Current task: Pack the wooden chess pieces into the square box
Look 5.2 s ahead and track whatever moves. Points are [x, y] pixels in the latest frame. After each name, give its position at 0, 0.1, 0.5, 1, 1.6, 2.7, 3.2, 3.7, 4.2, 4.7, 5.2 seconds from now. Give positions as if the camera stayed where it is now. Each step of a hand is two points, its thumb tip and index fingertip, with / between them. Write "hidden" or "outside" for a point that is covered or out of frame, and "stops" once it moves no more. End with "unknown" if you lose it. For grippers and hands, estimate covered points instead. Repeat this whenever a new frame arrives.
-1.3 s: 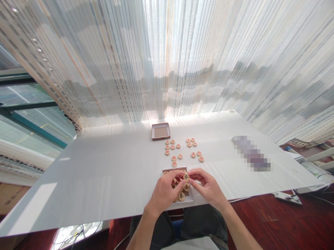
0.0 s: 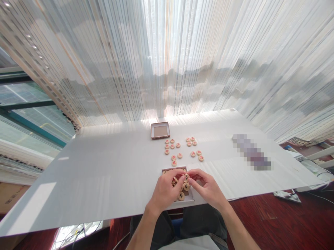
round wooden chess piece with black character: [186, 176] [186, 176] [187, 178] [186, 179] [185, 181] [187, 192] [188, 194] stops
left hand: [184, 176]/[188, 174] [184, 175]/[188, 174] [186, 179]/[188, 177] [182, 183]/[187, 181] [185, 182]/[187, 182] [187, 193]/[188, 193] [191, 195]/[188, 196] [191, 194]/[189, 197] [187, 191]/[188, 188] [163, 180]/[165, 173] [165, 178]/[167, 173]

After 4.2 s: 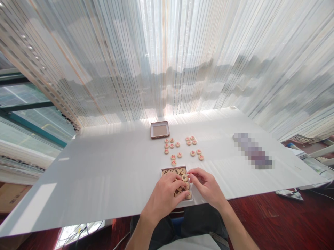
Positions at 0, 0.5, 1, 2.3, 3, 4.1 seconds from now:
left hand: [187, 191]/[188, 188] [162, 180]/[164, 173] [164, 178]/[167, 172] [161, 177]/[166, 174] [166, 152]/[168, 151] [166, 151]/[164, 149]

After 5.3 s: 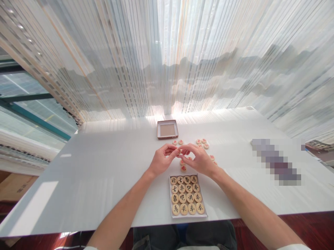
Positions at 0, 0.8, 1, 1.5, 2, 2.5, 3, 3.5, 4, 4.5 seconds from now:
round wooden chess piece with red character: [180, 151] [180, 153] [180, 152] [192, 140] [191, 142] [183, 155] [177, 174] [176, 178] [175, 180] [174, 180]
left hand: [179, 151]/[178, 150] [178, 154]/[179, 150] [178, 153]/[179, 150] [168, 148]/[170, 145] [172, 151]/[174, 147] stops
right hand: [181, 156]/[178, 151] [180, 158]/[179, 151] [180, 157]/[178, 150] [190, 145]/[191, 139] [189, 146]/[191, 141] [182, 158]/[181, 155] [179, 175]/[176, 178] [179, 179]/[176, 181] [175, 184]/[174, 184] [174, 184]/[173, 184]

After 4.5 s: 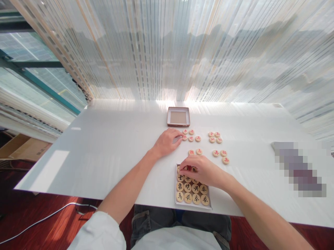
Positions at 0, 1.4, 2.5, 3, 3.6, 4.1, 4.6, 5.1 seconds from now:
round wooden chess piece with red character: [211, 135] [211, 135] [207, 134] [207, 133] [194, 143] [192, 144] [193, 146] [194, 155]
left hand: [181, 139]/[184, 138] [182, 139]/[185, 136] [182, 139]/[185, 137] [183, 139]/[186, 137] [192, 143]/[192, 141] [191, 142]/[192, 140] [187, 148]/[190, 143] [185, 174]/[183, 163]
right hand: [182, 173]/[180, 173] [216, 133]/[214, 134] [207, 137]/[204, 137] [207, 134]/[205, 134] [194, 147]/[192, 141] [193, 148]/[191, 141] [193, 151]/[191, 144] [194, 160]/[191, 156]

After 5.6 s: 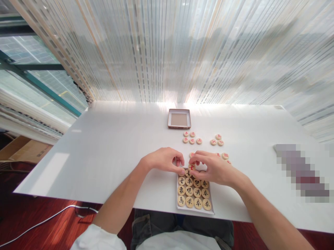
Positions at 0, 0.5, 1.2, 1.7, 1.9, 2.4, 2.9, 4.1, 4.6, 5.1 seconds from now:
round wooden chess piece with red character: [192, 167] [192, 170] [194, 176] [191, 174] stops
right hand: [193, 171]/[193, 169] [190, 175]/[191, 174] [195, 179]/[200, 176] [192, 179]/[191, 179] [192, 176]/[189, 177] [193, 175]/[193, 176] [194, 174]/[193, 174] [229, 133]/[226, 132] [224, 136]/[221, 134] [226, 154]/[231, 153]

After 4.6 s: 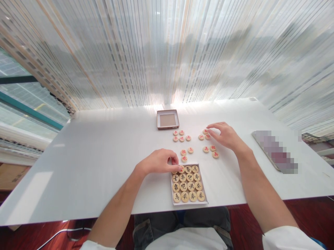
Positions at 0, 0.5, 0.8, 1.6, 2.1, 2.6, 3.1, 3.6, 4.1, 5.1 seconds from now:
round wooden chess piece with red character: [213, 148] [213, 147] [213, 141] [216, 146] [216, 142] [218, 137] [215, 134] [195, 150] [190, 165] [188, 169]
right hand: [208, 131]/[206, 129] [213, 147]/[217, 145] [212, 139]/[216, 140] [217, 137]/[218, 136] [214, 141]/[216, 141] [216, 138]/[217, 136] [213, 135]/[213, 134] [195, 151]/[194, 151] [190, 167]/[189, 165] [189, 170]/[191, 169]

